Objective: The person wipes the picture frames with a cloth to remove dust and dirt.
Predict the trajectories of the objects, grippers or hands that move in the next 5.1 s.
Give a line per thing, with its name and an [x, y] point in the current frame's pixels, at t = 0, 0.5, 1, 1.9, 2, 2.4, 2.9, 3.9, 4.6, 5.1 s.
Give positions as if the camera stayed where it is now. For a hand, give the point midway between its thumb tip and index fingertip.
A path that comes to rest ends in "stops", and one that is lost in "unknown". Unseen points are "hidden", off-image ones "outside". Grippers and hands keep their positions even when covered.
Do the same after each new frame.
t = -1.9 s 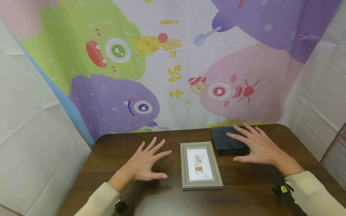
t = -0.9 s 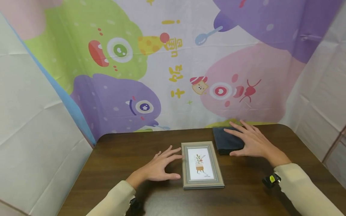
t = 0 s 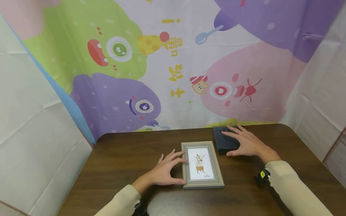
dark gray and yellow cloth: [228, 140] [228, 140] [228, 140] [226, 137] [226, 137] [227, 131] [226, 132] [217, 145] [215, 147] [215, 148]
right hand: [220, 141] [220, 142] [219, 143] [223, 139] [223, 138] [226, 130] [224, 132] [215, 143] [212, 148] [212, 149]

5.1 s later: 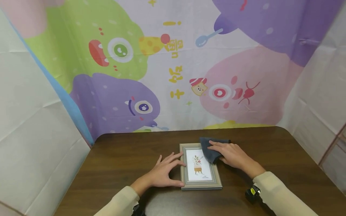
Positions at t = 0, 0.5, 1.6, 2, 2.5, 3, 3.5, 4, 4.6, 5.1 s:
dark gray and yellow cloth: [214, 149] [214, 153] [221, 176] [221, 176] [220, 175] [217, 166] [215, 157] [214, 151] [214, 152] [215, 158]
right hand: [210, 150] [211, 153] [219, 177] [218, 178] [218, 175] [215, 166] [213, 158] [209, 151] [210, 153] [212, 159]

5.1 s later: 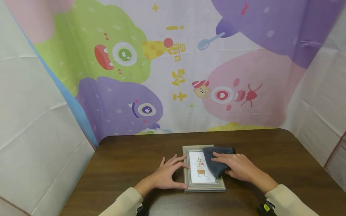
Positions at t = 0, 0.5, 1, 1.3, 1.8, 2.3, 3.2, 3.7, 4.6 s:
dark gray and yellow cloth: [218, 160] [221, 170] [223, 178] [223, 179] [222, 175] [219, 166] [215, 154] [215, 148] [221, 142]
right hand: [215, 161] [217, 172] [220, 182] [219, 182] [218, 177] [214, 168] [212, 155] [215, 147] [218, 139]

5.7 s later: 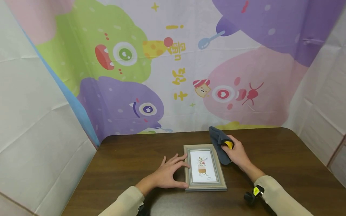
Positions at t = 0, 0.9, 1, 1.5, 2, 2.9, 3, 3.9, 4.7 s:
dark gray and yellow cloth: [221, 145] [225, 153] [226, 155] [229, 165] [230, 168] [226, 161] [225, 159] [221, 146] [222, 150]
right hand: [217, 140] [220, 148] [221, 150] [224, 159] [225, 161] [222, 154] [222, 153] [218, 141] [220, 145]

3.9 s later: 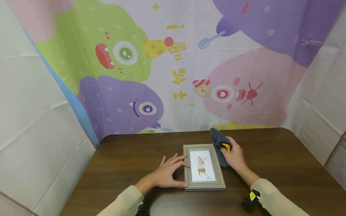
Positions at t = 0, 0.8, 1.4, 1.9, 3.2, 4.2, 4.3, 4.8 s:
dark gray and yellow cloth: [220, 146] [222, 149] [224, 158] [228, 166] [222, 151] [222, 143] [223, 142] [222, 138]
right hand: [217, 140] [219, 145] [221, 153] [223, 160] [219, 146] [220, 138] [221, 136] [221, 134]

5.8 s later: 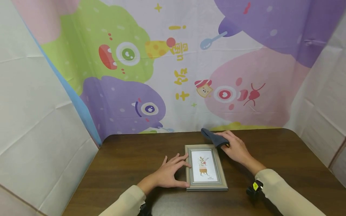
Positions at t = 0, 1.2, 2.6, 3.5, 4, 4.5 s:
dark gray and yellow cloth: [216, 139] [210, 144] [192, 146] [199, 145] [207, 145] [207, 145]
right hand: [214, 138] [210, 144] [191, 146] [199, 144] [208, 144] [206, 144]

